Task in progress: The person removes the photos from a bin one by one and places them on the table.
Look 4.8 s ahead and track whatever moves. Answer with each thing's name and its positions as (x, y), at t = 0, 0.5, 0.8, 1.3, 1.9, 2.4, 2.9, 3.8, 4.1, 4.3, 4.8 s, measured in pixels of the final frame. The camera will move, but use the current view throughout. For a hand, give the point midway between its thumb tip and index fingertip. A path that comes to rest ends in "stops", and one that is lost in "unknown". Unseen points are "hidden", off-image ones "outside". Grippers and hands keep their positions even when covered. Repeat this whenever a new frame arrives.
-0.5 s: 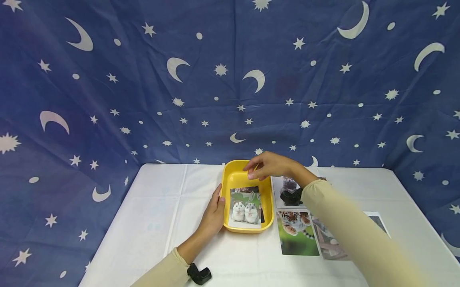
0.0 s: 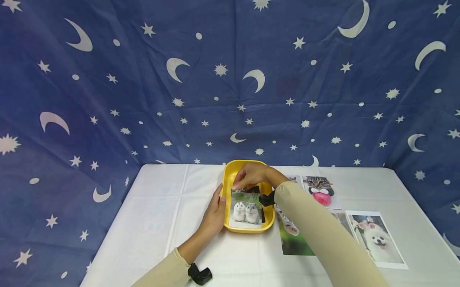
photo of two white hamsters: (246, 210) (245, 211) (245, 211) (245, 210) (245, 208) (261, 198) (317, 196) (354, 190) stops
right hand: (234, 189) (236, 194) (236, 196) (239, 197) (241, 198) (264, 182) (318, 179) (350, 176) (348, 179) (350, 176) (347, 164)

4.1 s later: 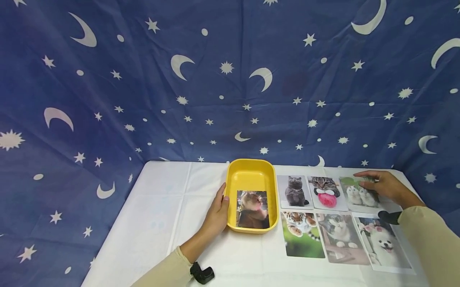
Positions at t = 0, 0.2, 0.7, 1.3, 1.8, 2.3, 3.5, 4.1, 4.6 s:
dark brown animal photo: (253, 210) (253, 210) (253, 210) (253, 210) (253, 210) (251, 211) (251, 210) (325, 190) (398, 201)
right hand: (355, 180) (357, 177) (355, 165) (280, 167) (245, 182) (241, 193) (248, 194) (322, 172) (385, 181)

